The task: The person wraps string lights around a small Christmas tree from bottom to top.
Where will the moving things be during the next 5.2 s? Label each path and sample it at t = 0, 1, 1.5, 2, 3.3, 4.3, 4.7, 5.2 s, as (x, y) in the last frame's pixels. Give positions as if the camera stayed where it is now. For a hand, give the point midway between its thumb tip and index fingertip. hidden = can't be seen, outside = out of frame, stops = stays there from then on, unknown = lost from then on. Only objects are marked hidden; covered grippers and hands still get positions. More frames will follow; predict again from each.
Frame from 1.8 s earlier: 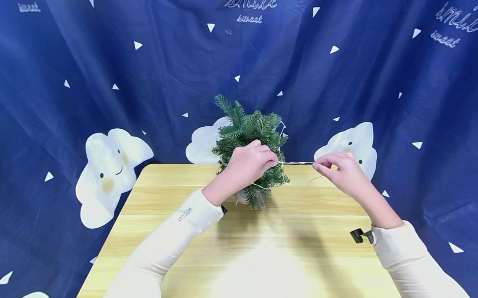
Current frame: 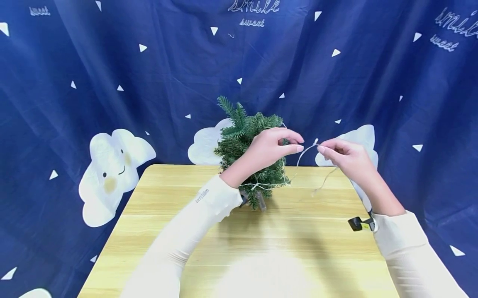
white string lights: (293, 161) (287, 151) (284, 142) (288, 141) (282, 137) stops
left hand: (302, 145) (308, 114) (295, 112) (302, 109) (288, 93) (286, 99) (288, 101) (282, 100)
right hand: (320, 149) (323, 138) (329, 127) (313, 110) (301, 118) (294, 113) (290, 107) (288, 103)

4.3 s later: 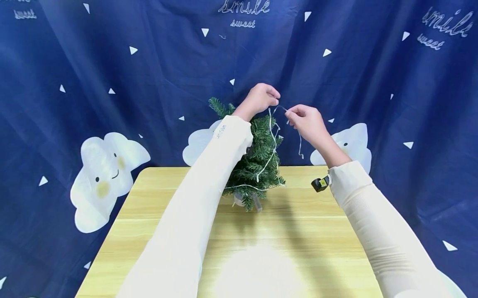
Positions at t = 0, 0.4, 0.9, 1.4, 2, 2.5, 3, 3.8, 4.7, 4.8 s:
white string lights: (273, 137) (274, 138) (274, 137) (274, 131) (271, 131) (259, 116) (253, 119) (257, 113) stops
left hand: (278, 99) (279, 101) (274, 100) (259, 87) (241, 85) (231, 83) (221, 87) (213, 89) stops
right hand: (286, 113) (281, 107) (279, 103) (279, 113) (272, 120) (262, 120) (254, 127) (218, 123) (206, 129) (205, 127)

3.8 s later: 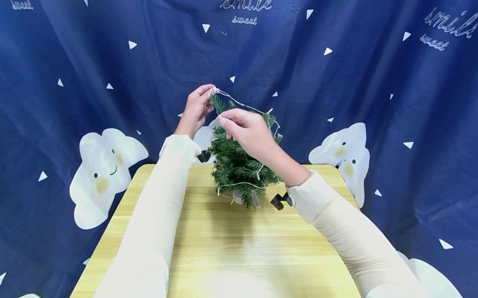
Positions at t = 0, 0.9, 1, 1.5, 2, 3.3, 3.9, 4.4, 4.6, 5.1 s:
white string lights: (258, 112) (257, 113) (257, 114) (253, 118) (234, 151) (234, 156) (233, 158) (238, 159) (236, 158) (233, 156)
left hand: (213, 86) (209, 89) (210, 88) (210, 101) (213, 113) (216, 143) (214, 144) (216, 151) (212, 148) (208, 148)
right hand: (217, 121) (205, 126) (204, 124) (212, 148) (231, 160) (237, 162) (234, 164) (240, 164) (237, 163) (235, 160)

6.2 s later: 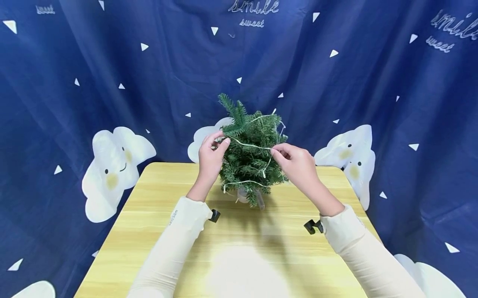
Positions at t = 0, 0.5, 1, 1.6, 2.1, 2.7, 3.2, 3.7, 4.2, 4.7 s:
left hand: (225, 135) (228, 140) (229, 142) (229, 145) (231, 146) (230, 147) (232, 147) stops
right hand: (270, 151) (272, 152) (273, 151) (278, 145) (278, 145) (279, 144) (280, 129) (266, 123) (268, 124) (274, 124)

